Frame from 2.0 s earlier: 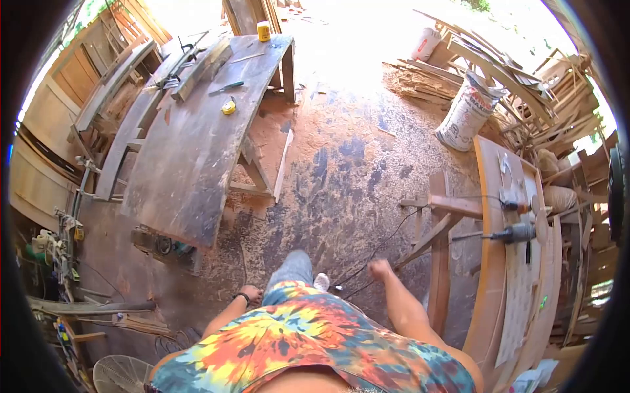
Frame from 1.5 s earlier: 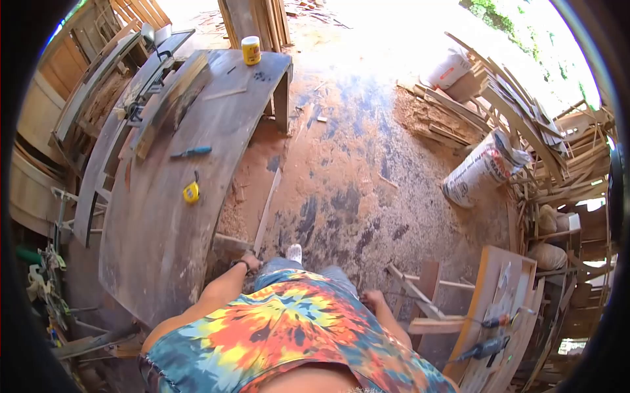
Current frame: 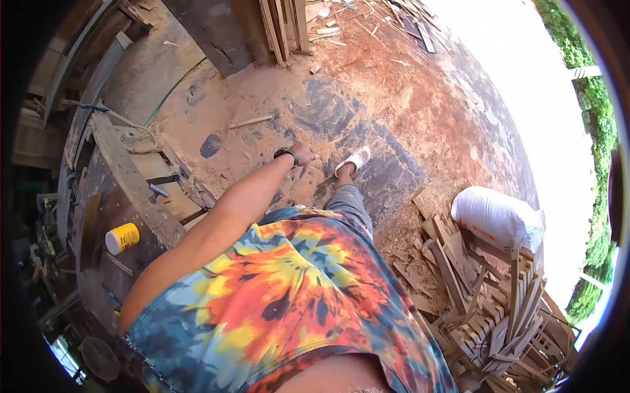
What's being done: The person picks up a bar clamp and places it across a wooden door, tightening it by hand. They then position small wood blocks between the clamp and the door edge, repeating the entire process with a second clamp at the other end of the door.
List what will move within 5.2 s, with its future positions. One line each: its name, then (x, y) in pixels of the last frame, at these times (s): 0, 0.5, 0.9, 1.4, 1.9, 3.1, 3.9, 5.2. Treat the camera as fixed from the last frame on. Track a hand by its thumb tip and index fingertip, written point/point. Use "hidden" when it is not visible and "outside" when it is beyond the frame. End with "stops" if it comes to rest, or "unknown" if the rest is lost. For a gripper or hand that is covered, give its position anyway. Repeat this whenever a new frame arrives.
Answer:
wide flat wood block: hidden hidden hidden hidden hidden outside (394, 6) (302, 308)
narrow wood block: hidden (330, 24) (330, 24) (330, 24) (330, 24) (344, 17) hidden hidden
left hand: (316, 159)/(309, 158) (325, 76)/(319, 80) (316, 42)/(312, 45) outside outside (348, 16)/(347, 18) (390, 17)/(392, 23) (320, 297)/(319, 294)
right hand: (373, 264)/(371, 263) (438, 77)/(436, 79) (391, 22)/(391, 24) outside outside outside (395, 1)/(393, 3) (293, 303)/(293, 309)

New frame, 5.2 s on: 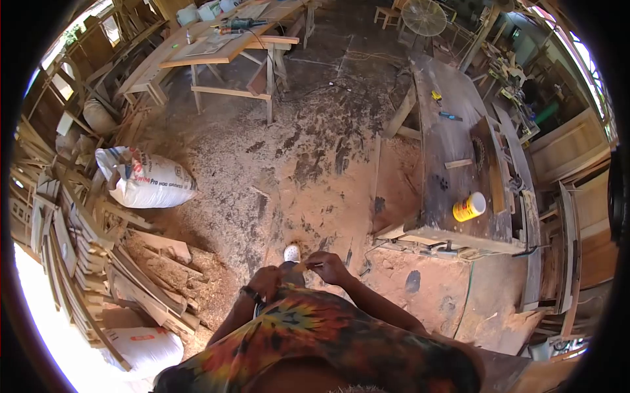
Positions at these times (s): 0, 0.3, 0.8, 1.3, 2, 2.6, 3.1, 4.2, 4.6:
wide flat wood block: (299, 267) (332, 158) (334, 61) (352, 35) (361, 6) outside outside outside outside
narrow wood block: hidden hidden (330, 70) (348, 38) (360, 8) outside outside outside outside
left hand: (284, 277)/(284, 276) (314, 159)/(317, 163) (333, 62)/(332, 64) (350, 34)/(350, 37) (358, 4)/(359, 7) outside outside outside outside
right hand: (310, 268)/(306, 262) (342, 162)/(339, 154) (364, 63)/(361, 57) (376, 39)/(377, 39) (379, 12)/(379, 12) (372, 16)/(372, 17) (361, 12)/(361, 12) outside outside

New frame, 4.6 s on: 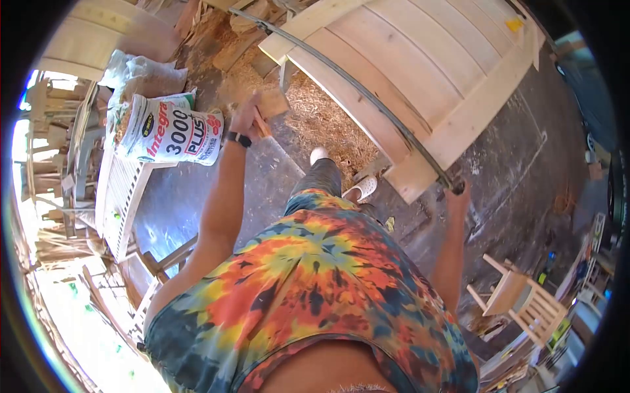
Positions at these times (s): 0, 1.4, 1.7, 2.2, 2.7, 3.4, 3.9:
long metal bar clamp: (362, 90) (333, 68) (334, 67) (319, 47) stops
wide flat wood block: (272, 102) (273, 22) (272, 28) (278, 30) (275, 34) stops
narrow wood block: (261, 123) (259, 30) hidden hidden hidden hidden hidden
left hand: (256, 92)/(265, 98) (276, 9)/(271, 20) (262, 24)/(266, 30) (276, 32)/(273, 36) (276, 38)/(278, 41) (278, 34)/(281, 32) (280, 35)/(285, 34)
right hand: (446, 189)/(465, 178) (440, 199)/(451, 195) (451, 184)/(468, 179) (352, 83)/(363, 79) (347, 81)/(362, 84) (352, 88)/(367, 90) (352, 89)/(366, 91)

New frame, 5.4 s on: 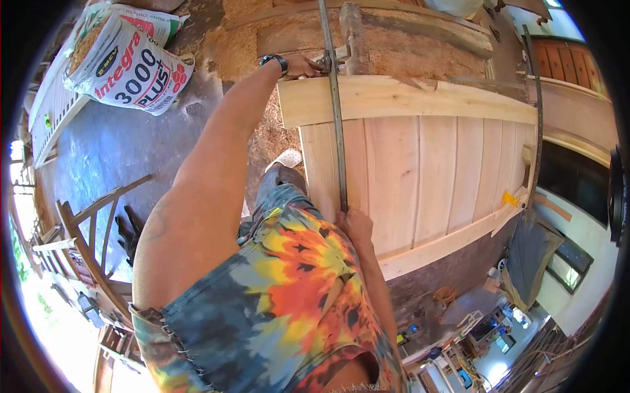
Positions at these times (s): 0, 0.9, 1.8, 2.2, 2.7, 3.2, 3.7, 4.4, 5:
long metal bar clamp: (341, 152) (342, 167) (344, 178) (320, 173) (320, 173) (347, 275) (345, 265) (350, 262) (352, 264)
narrow wood block: hidden hidden hidden (328, 164) (330, 309) (325, 290) (323, 294) (328, 295) (331, 294)
left hand: (316, 75)/(323, 69) (314, 74)/(321, 71) (315, 72)/(320, 67) (342, 143)/(358, 138) (348, 307)/(353, 299) (340, 296)/(352, 292) (346, 296)/(343, 291) (353, 299)/(350, 295) (352, 297)/(350, 294)
right hand: (338, 211)/(349, 217) (337, 211)/(349, 216) (339, 240)/(353, 233) (328, 255)/(338, 242) (323, 312)/(330, 306) (326, 293)/(328, 286) (331, 294)/(333, 286) (333, 294)/(335, 286) (337, 293)/(339, 285)

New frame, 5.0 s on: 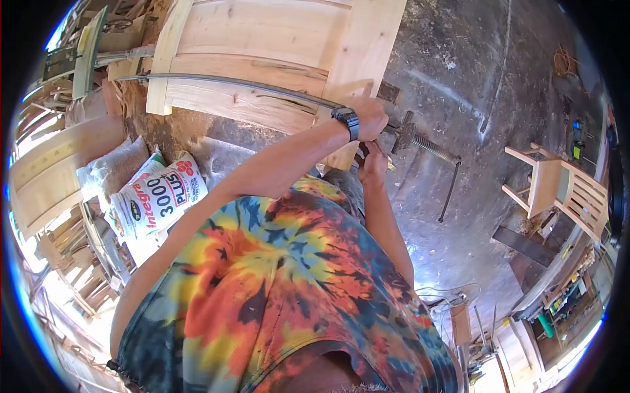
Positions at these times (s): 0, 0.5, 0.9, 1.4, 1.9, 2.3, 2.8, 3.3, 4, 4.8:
long metal bar clamp: (300, 95) (313, 99) (307, 97) (307, 96) (289, 90) (266, 85) (273, 76) (273, 73) (285, 84) (313, 97)
narrow wood block: (366, 149) (373, 139) (378, 142) (376, 142) hidden hidden hidden hidden hidden hidden
left hand: (379, 124)/(375, 124) (377, 136)/(399, 116) (375, 133)/(390, 116) (374, 137)/(389, 114) (373, 133)/(378, 123) (364, 130)/(372, 122) (375, 126)/(381, 119) (365, 130)/(370, 122) (383, 122)/(389, 117) (372, 129)/(385, 115)
right hand: (367, 140)/(365, 131) (365, 138)/(366, 130) (366, 139)/(368, 129) (365, 139)/(368, 131) (362, 142)/(359, 134) (370, 151)/(369, 140) (470, 200)/(456, 187) (458, 182)/(448, 182) (489, 158)/(484, 156) (437, 164)/(428, 164)

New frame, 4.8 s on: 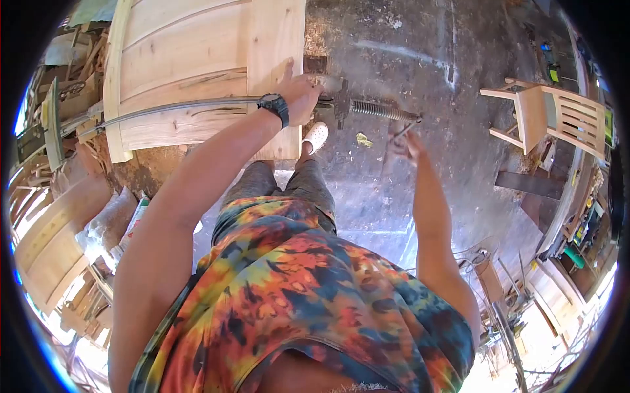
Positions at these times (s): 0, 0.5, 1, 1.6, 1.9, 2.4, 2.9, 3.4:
long metal bar clamp: (246, 100) (245, 100) (246, 100) (239, 100) (234, 100) (248, 97) (211, 95) (139, 115)
left hand: (308, 111)/(317, 92) (310, 111)/(320, 89) (306, 107)/(318, 91) (304, 103)/(312, 94) (303, 105)/(307, 102) (302, 106)/(306, 106) (307, 115)/(309, 108) (177, 193)/(178, 186)
right hand: (402, 126)/(394, 130) (443, 69)/(429, 66) (483, 105)/(452, 92) (475, 92)/(442, 80) (422, 121)/(400, 132) (430, 85)/(411, 90) (385, 168)/(387, 168) (177, 173)/(180, 164)

